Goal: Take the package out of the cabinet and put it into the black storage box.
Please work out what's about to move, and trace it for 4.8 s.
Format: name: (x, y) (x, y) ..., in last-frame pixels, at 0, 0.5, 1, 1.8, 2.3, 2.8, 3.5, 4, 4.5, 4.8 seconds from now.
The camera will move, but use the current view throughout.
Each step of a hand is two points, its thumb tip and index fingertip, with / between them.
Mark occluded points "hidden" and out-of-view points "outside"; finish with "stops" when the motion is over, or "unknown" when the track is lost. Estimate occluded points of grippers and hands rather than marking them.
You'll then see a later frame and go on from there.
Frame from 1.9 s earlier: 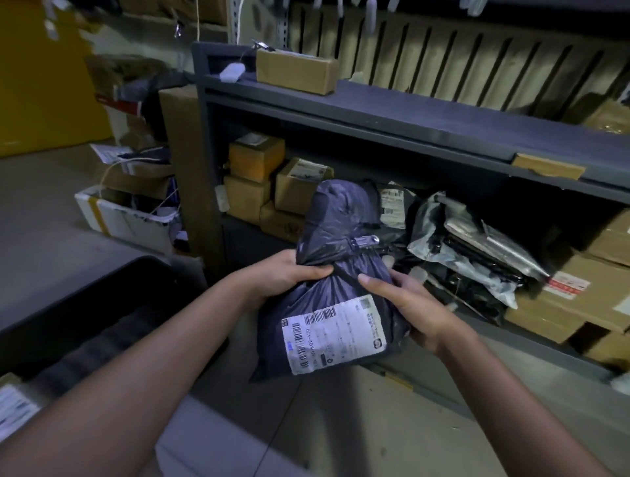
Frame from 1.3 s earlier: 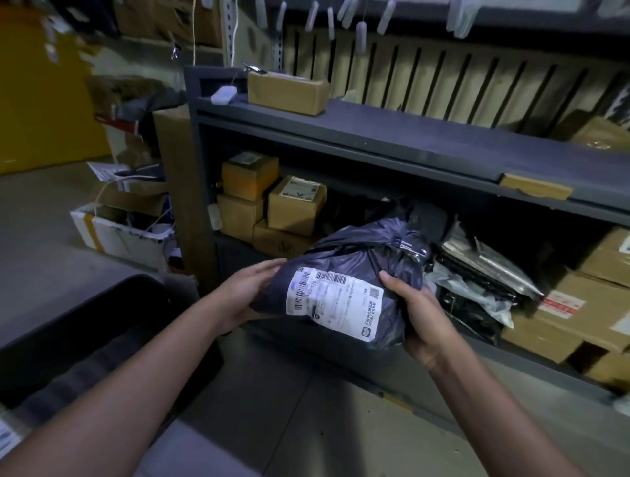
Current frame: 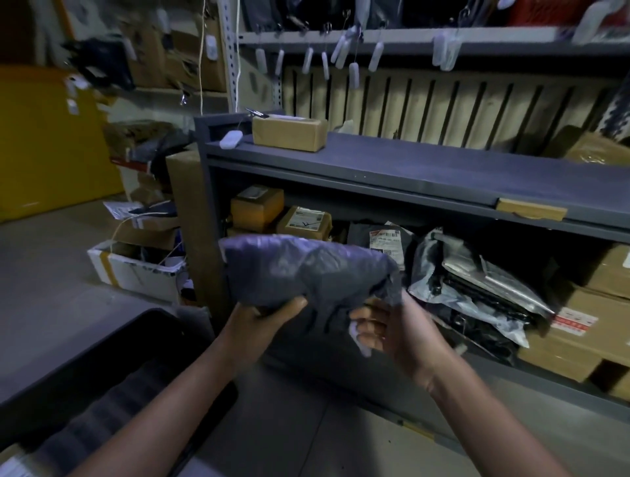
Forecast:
black plastic-wrapped parcel: (310, 278) (297, 313) (346, 327) (263, 344) (137, 338) (133, 349) (150, 382) (153, 382) (144, 380) (144, 380)
left hand: (307, 303)/(305, 291) (294, 292)/(296, 289) (316, 296)/(326, 292) (249, 325)/(245, 312) (123, 323)/(124, 314) (120, 348)/(117, 347) (133, 380)/(129, 380) (137, 381)/(134, 383) (120, 355)/(114, 363) (137, 312)/(129, 314)
right hand: (380, 281)/(358, 301) (306, 333)/(321, 301) (342, 319)/(341, 306) (285, 325)/(293, 319) (180, 323)/(176, 296) (166, 329)/(160, 309) (175, 362)/(177, 353) (175, 364)/(177, 354) (158, 333)/(167, 329) (182, 296)/(189, 296)

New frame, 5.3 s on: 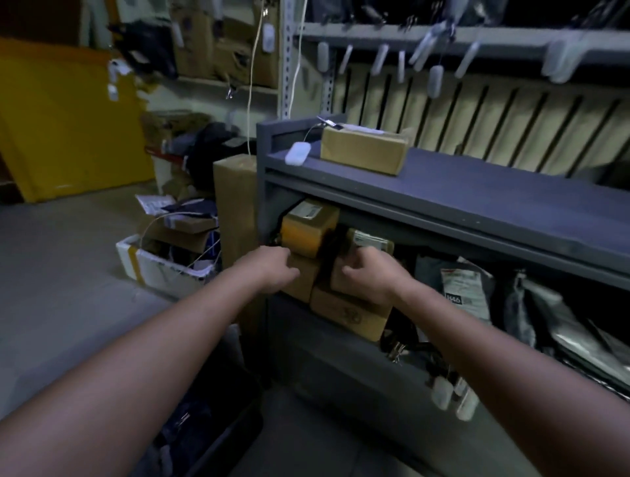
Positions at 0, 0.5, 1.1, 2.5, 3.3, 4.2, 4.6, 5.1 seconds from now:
small cardboard box with check-marked label: (362, 258) (362, 258) (368, 259) (389, 446) (373, 383) (384, 430) (391, 421) (354, 451)
left hand: (300, 266)/(288, 253) (318, 261)/(310, 270) (341, 251)/(337, 258) (364, 406)/(375, 386) (346, 398)/(337, 361) (338, 450)/(365, 390) (309, 383)/(304, 365) (329, 389)/(332, 406)
right hand: (342, 266)/(344, 266) (408, 263)/(414, 263) (385, 255)/(385, 268) (449, 433)/(447, 372) (425, 441)/(413, 392) (410, 413)/(395, 426) (409, 446)/(426, 372) outside/(362, 460)

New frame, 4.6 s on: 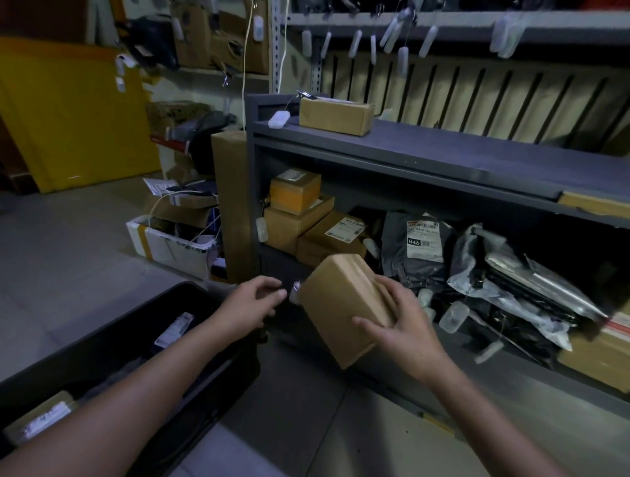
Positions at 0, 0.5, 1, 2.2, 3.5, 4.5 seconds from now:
small cardboard box with check-marked label: (345, 308) (314, 331) (320, 281) (271, 336) (63, 265) (13, 382)
left hand: (286, 289)/(284, 281) (299, 287)/(304, 309) (293, 282)/(276, 246) (288, 285)/(289, 252) (75, 276)/(91, 261) (2, 406)/outside
right hand: (355, 320)/(373, 274) (342, 353)/(319, 325) (371, 305)/(380, 296) (294, 313)/(292, 293) (143, 261)/(147, 259) (58, 363)/(56, 359)

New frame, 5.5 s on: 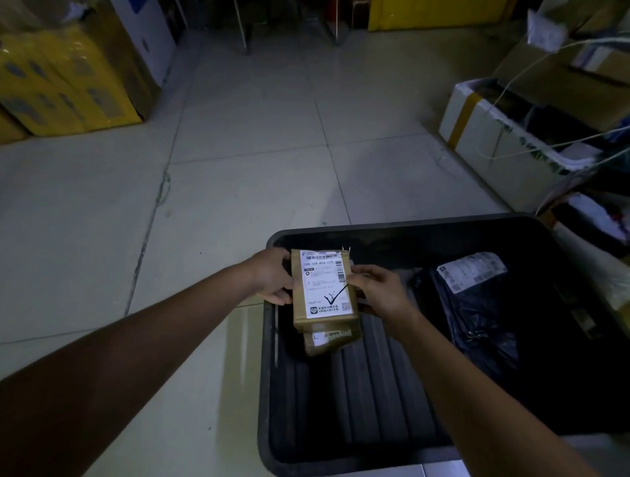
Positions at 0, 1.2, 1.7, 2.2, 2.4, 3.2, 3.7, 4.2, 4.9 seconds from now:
small cardboard box with check-marked label: (324, 288) (362, 323) stops
left hand: (299, 284)/(292, 261) outside unknown
right hand: (346, 278)/(345, 272) outside unknown

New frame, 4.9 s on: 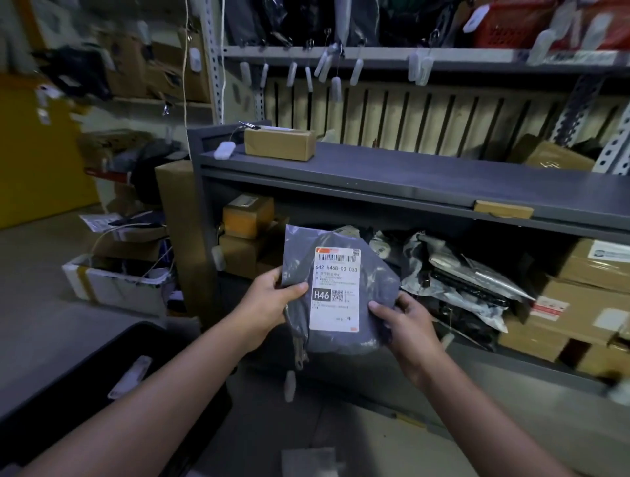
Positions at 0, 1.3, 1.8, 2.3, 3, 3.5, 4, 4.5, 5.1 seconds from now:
gray mailer bag with H46 label: (337, 292) (315, 298) (331, 333) (332, 321) (314, 333) (313, 312) (298, 284) (282, 314) (206, 270)
left hand: (306, 285)/(308, 271) (284, 296)/(289, 288) (272, 333)/(299, 321) (278, 288)/(293, 305) (296, 316)/(300, 289) (278, 271)/(274, 260) (266, 283)/(274, 263) (263, 292)/(283, 278) (188, 294)/(175, 286)
right hand: (369, 305)/(370, 293) (367, 318)/(359, 310) (366, 315)/(369, 311) (352, 329)/(353, 305) (358, 320)/(351, 295) (337, 296)/(333, 296) (347, 283)/(355, 288) (286, 312)/(293, 299) (246, 277)/(243, 273)

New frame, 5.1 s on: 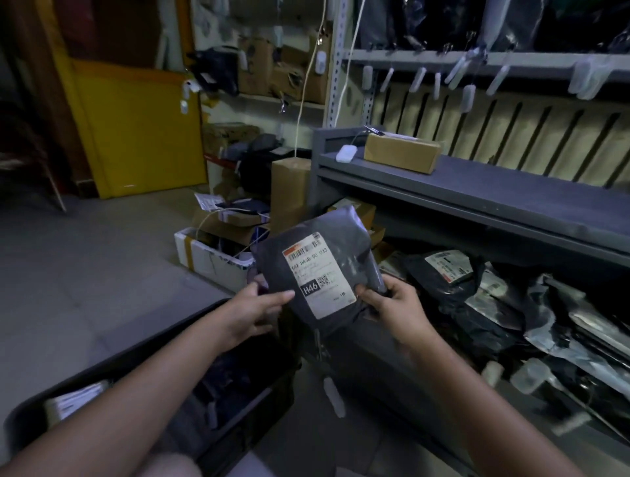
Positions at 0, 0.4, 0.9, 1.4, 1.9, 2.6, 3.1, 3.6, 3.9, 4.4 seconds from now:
gray mailer bag with H46 label: (317, 272) (242, 270) (211, 304) (211, 340) (213, 355) (219, 358) stops
left hand: (295, 291)/(280, 279) (221, 295)/(219, 287) (193, 321)/(192, 314) (197, 355)/(194, 351) (200, 369)/(194, 366) (232, 329)/(228, 328) (329, 279)/(323, 276) (388, 331)/(379, 327) (366, 380)/(351, 374) (342, 437)/(336, 435)
right hand: (356, 289)/(353, 283) (283, 277)/(283, 274) (244, 305)/(245, 300) (238, 336)/(239, 329) (243, 345)/(243, 341) (275, 318)/(276, 321) (382, 282)/(384, 286) (445, 353)/(448, 362) (432, 411)/(429, 410) (395, 468)/(396, 475)

